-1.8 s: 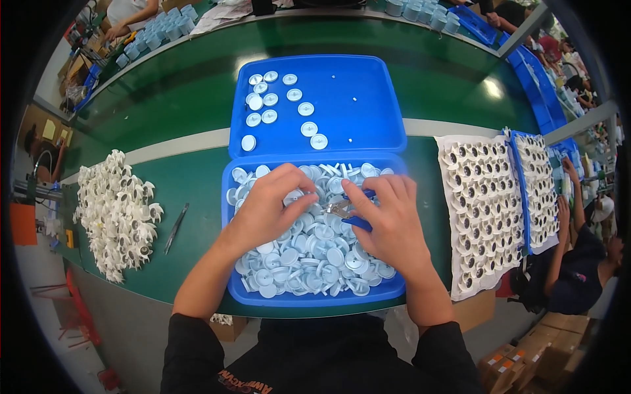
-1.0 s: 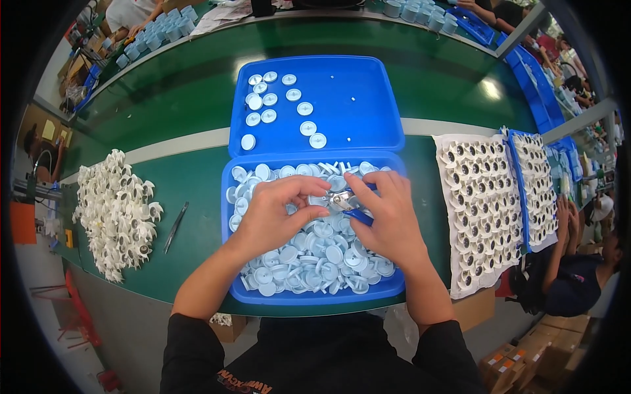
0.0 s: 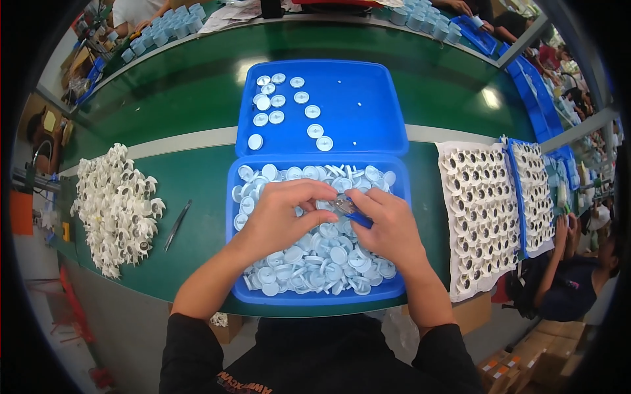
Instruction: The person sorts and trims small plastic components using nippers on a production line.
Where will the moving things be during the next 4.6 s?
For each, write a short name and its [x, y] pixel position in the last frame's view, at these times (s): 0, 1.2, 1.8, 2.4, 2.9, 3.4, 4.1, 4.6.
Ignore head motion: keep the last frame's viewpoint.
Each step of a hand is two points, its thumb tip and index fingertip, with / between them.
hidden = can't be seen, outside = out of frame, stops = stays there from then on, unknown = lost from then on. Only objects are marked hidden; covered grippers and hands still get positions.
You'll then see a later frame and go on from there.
light blue plastic disc: [325, 205] [267, 117] stops
light blue plastic disc: hidden [304, 208] [323, 216] [322, 217] [322, 217] [315, 219] [290, 119] [290, 119]
left hand: [333, 217]/[332, 194] [306, 220]/[306, 197] [328, 227]/[335, 203] [327, 228]/[333, 204] [325, 227]/[332, 204] [315, 228]/[322, 206] [286, 216]/[291, 197] [301, 213]/[307, 194]

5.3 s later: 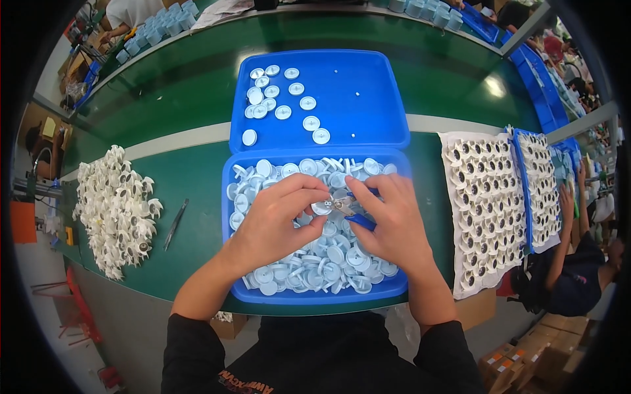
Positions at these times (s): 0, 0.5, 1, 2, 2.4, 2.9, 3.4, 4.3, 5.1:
light blue plastic disc: [321, 206] [317, 207] [314, 211] [317, 215] [317, 216] [318, 217] [289, 146] [292, 122] [292, 122]
light blue plastic disc: hidden hidden hidden hidden hidden hidden hidden [306, 195] [322, 202]
left hand: [320, 220]/[327, 198] [318, 221]/[322, 201] [313, 223]/[318, 204] [318, 225]/[330, 200] [317, 226]/[333, 201] [317, 227]/[338, 203] [294, 172]/[291, 129] [299, 192]/[290, 194] [316, 203]/[309, 200]
right hand: [355, 223]/[346, 181] [351, 223]/[341, 189] [353, 224]/[341, 197] [346, 226]/[342, 192] [354, 227]/[343, 189] [350, 228]/[340, 193] [360, 234]/[342, 198] [361, 222]/[352, 180] [354, 228]/[345, 185]

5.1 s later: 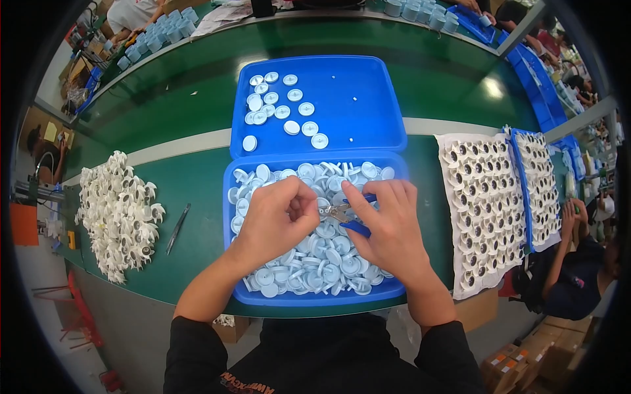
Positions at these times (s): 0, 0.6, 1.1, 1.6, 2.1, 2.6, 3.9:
light blue plastic disc: [321, 206] [327, 206] [327, 204] [328, 201] [301, 183] [271, 97] [271, 97]
left hand: [315, 206]/[308, 203] [334, 221]/[342, 186] [332, 219]/[340, 181] [332, 216]/[339, 181] [302, 201]/[310, 167] [294, 215]/[294, 197] [331, 233]/[332, 200]
right hand: [353, 230]/[343, 188] [345, 230]/[344, 193] [340, 233]/[336, 194] [344, 222]/[341, 196] [355, 228]/[343, 198] [372, 215]/[343, 182] [342, 227]/[332, 186]

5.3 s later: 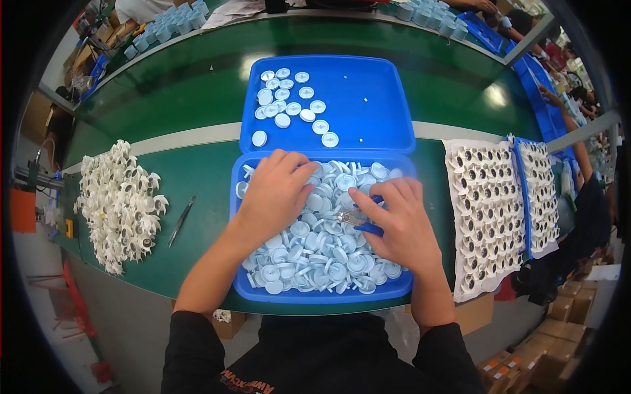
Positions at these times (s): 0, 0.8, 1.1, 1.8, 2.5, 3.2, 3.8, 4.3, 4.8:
blue-handled nippers: [359, 220] [363, 214] [365, 211] [366, 226] [358, 228] [357, 237] [365, 228] [368, 226] [375, 232]
light blue plastic disc: hidden hidden hidden [337, 221] [332, 223] [323, 235] [318, 165] [363, 73] [363, 73]
left hand: [309, 189]/[313, 168] [303, 195]/[309, 182] [304, 194]/[311, 186] [318, 222]/[333, 218] [309, 222]/[326, 218] [311, 237]/[320, 235] [311, 193]/[314, 178] [321, 232]/[324, 219] [323, 232]/[338, 226]

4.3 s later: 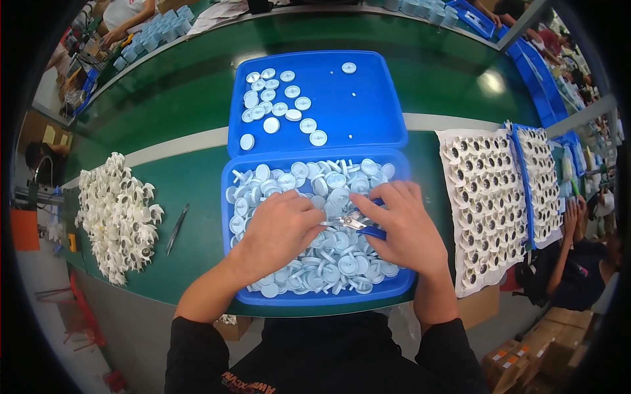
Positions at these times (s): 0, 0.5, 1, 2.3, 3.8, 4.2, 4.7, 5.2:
blue-handled nippers: [363, 225] [370, 231] [366, 233] [350, 227] [352, 196] [350, 207] [348, 208] [354, 213]
light blue plastic disc: hidden [337, 233] [338, 236] [260, 80] stops
light blue plastic disc: hidden hidden hidden hidden [293, 186] [316, 192] [321, 199] [324, 201]
left hand: [316, 233]/[318, 220] [315, 233]/[329, 227] [316, 234]/[328, 230] [299, 191]/[297, 172] [288, 180]/[292, 166] [309, 189]/[316, 176] [317, 197]/[318, 180] [333, 208]/[340, 185]
right hand: [372, 235]/[354, 200] [367, 245]/[350, 209] [360, 249]/[344, 210] [363, 234]/[339, 203] [361, 205]/[347, 165] [355, 219]/[345, 177] [349, 221]/[342, 177] [353, 223]/[346, 188]

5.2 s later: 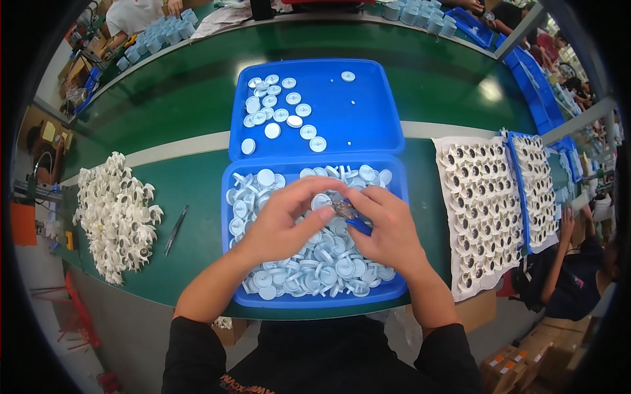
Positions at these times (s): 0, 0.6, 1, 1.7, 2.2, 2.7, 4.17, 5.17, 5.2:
blue-handled nippers: [351, 217] [357, 221] [353, 232] [361, 227] [361, 234] [355, 231] [363, 233] stops
light blue plastic disc: [321, 204] [313, 207] [250, 128] stops
light blue plastic disc: hidden hidden hidden [332, 222] [335, 229] [324, 229] [337, 71] stops
left hand: [331, 212]/[337, 189] [317, 227]/[323, 196] [303, 204]/[311, 191] [309, 228]/[324, 223] [313, 234]/[326, 227] [302, 236]/[318, 231] [309, 228]/[325, 224] unknown
right hand: [350, 226]/[344, 192] [363, 231]/[351, 200] [363, 242]/[342, 205] [354, 240]/[347, 202] [355, 246]/[344, 211] [359, 243]/[347, 220] [353, 249]/[344, 208] stops

